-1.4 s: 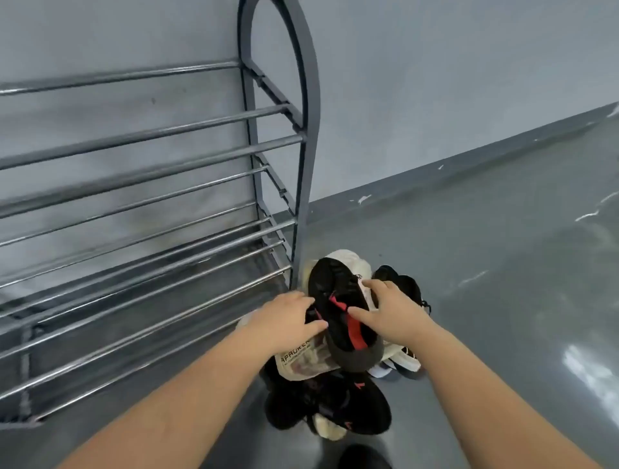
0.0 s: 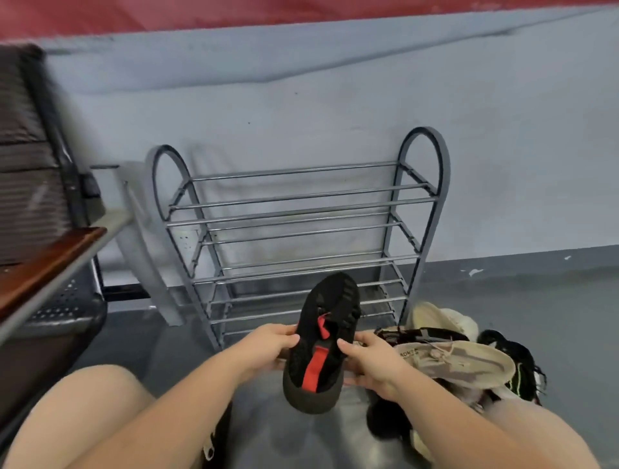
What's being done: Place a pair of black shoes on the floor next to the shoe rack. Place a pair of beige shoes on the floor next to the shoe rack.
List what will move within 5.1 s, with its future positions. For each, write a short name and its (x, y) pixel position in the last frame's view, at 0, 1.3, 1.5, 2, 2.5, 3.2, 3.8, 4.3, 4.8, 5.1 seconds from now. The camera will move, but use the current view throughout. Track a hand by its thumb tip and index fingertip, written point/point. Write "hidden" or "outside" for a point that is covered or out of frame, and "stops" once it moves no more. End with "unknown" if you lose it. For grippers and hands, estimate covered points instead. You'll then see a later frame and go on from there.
black shoe with red tabs: (322, 338) (239, 388) stops
beige sneaker with gray-pink panels: (455, 364) (455, 364) (455, 364) (455, 364) (455, 364) (444, 366) (386, 369) (322, 360) (295, 393) (290, 396)
left hand: (299, 341)/(313, 335) (212, 398)/(202, 374) (228, 392)/(219, 362) (319, 392)/(320, 353) (396, 376)/(392, 341) (420, 359)/(395, 340) (352, 372)/(349, 370) (288, 382)/(285, 389) (273, 406)/(279, 428) (264, 406)/(271, 429)
right hand: (335, 344)/(335, 340) (243, 399)/(257, 371) (267, 396)/(274, 358) (347, 398)/(350, 352) (462, 360)/(474, 329) (475, 343)/(491, 343) (412, 321)/(418, 317) (326, 359)/(335, 366) (279, 406)/(284, 404) (274, 414)/(279, 408)

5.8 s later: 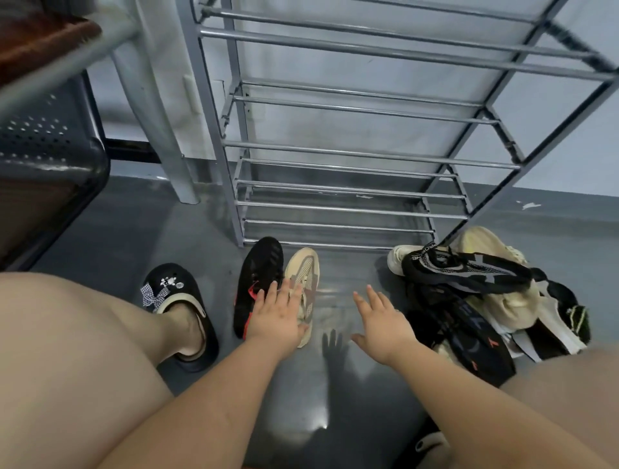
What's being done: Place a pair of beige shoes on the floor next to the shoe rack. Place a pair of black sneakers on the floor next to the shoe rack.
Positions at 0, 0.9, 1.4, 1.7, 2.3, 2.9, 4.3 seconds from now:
black sneaker with gray mesh pattern: (467, 270) (467, 270) (475, 261) (477, 265) (442, 273) (382, 234) (341, 291)
left hand: (308, 315)/(299, 276) (409, 303)/(409, 264) (436, 277)/(434, 245) (440, 266)/(437, 242) (426, 247)/(438, 246) (389, 184)/(389, 174) (339, 287)/(340, 297)
right hand: (350, 330)/(355, 287) (485, 282)/(494, 249) (501, 272)/(523, 252) (504, 270)/(523, 258) (478, 265)/(487, 283) (389, 214)/(378, 225) (343, 286)/(346, 285)

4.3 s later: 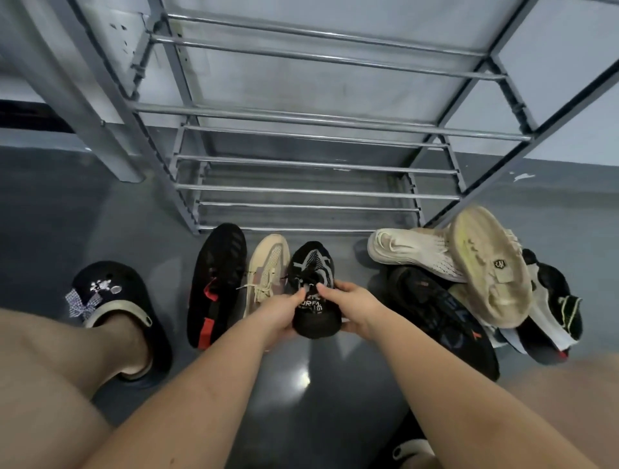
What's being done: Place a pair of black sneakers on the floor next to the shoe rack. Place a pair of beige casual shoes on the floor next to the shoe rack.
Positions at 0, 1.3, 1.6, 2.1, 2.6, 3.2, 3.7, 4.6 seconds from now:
beige casual shoe with round logo: (490, 266) (490, 266) (490, 266) (490, 266) (510, 264) (427, 290) (347, 303) (358, 319)
left hand: (309, 288)/(311, 297) (362, 336)/(359, 295) (396, 336)/(397, 294) (480, 313)/(466, 281) (502, 293)/(481, 295) (405, 302)/(403, 290) (328, 313)/(331, 297) (350, 337)/(340, 319)
right hand: (313, 289)/(319, 284) (385, 347)/(400, 300) (455, 329)/(479, 287) (516, 302)/(541, 266) (498, 291)/(517, 290) (414, 317)/(419, 292) (331, 333)/(340, 315) (354, 354)/(368, 335)

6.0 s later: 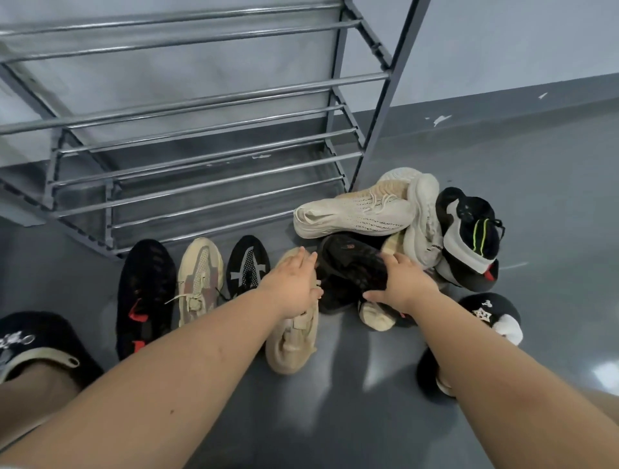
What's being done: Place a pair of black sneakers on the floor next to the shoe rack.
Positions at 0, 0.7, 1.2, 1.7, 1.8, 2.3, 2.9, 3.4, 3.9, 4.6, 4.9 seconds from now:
black sneaker with orange marks: (363, 271) (369, 278) (334, 309) (248, 316) (244, 296) (253, 305) (232, 331) (267, 378) (220, 413) (233, 415) (233, 415)
left hand: (321, 285)/(314, 245) (349, 252)/(320, 237) (297, 287)/(288, 277) (213, 313)/(210, 324) (205, 303)/(210, 317) (227, 309)/(243, 324) (221, 327)/(231, 329) (247, 371)/(247, 369) (195, 391)/(183, 396) (261, 360)/(258, 318) (261, 346)/(257, 306)
right hand: (363, 293)/(383, 249) (380, 260)/(393, 258) (322, 280)/(346, 279) (276, 279)/(301, 253) (284, 277)/(317, 255) (259, 314)/(261, 313) (235, 328)/(244, 335) (328, 309)/(334, 316) (285, 380)/(287, 388) (291, 356)/(304, 315) (312, 323)/(326, 283)

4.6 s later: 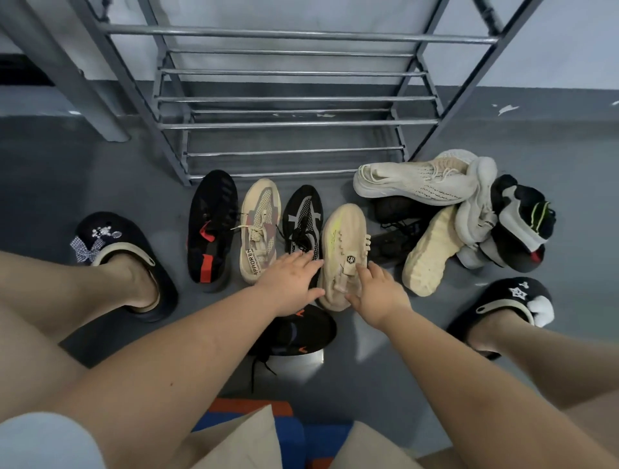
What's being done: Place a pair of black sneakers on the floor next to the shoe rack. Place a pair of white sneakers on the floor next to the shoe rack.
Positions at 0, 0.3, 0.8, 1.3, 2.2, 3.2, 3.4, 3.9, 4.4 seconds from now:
white knit sneaker: (415, 182) (415, 182) (415, 182) (415, 182) (397, 187) (353, 251) (352, 248) (365, 310) (384, 344)
left hand: (324, 284)/(322, 251) (325, 273)/(321, 242) (361, 222)/(355, 192) (366, 210)/(360, 187) (366, 172)/(353, 182) (330, 231)/(325, 249) (335, 228)/(325, 240) (353, 296)/(347, 297) (378, 330)/(377, 335)
right hand: (346, 289)/(359, 259) (370, 264)/(385, 234) (408, 206)/(425, 180) (428, 204)/(444, 186) (454, 167)/(452, 175) (419, 190)/(427, 201) (395, 217)/(395, 227) (423, 296)/(415, 308) (437, 315)/(429, 328)

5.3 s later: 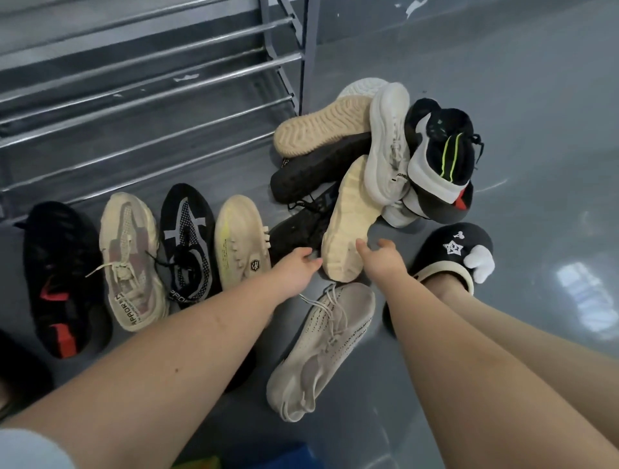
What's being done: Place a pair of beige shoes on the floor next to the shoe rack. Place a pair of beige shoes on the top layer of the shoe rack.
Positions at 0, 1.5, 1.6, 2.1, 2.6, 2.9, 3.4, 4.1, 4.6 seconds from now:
beige sneaker with gray-pink panels: (132, 261) (132, 261) (132, 261) (132, 261) (141, 261) (144, 261) (146, 253) (154, 223) (228, 157)
beige sneaker with gray-pink panels: (350, 220) (161, 281) (161, 281) (153, 295) (145, 264) (155, 253) (151, 255) (168, 233) (278, 202)
left hand: (320, 255)/(309, 245) (162, 278)/(185, 277) (169, 285)/(182, 276) (168, 305)/(176, 290) (113, 306)/(113, 319) (121, 284)/(139, 302) (124, 278)/(144, 288) (111, 272)/(133, 259) (160, 206)/(186, 197)
right hand: (361, 236)/(382, 239) (197, 267)/(202, 275) (192, 273)/(201, 284) (166, 318)/(194, 296) (163, 297)/(191, 270) (166, 288)/(204, 259) (149, 291)/(201, 263) (185, 264)/(211, 244) (256, 236)/(299, 214)

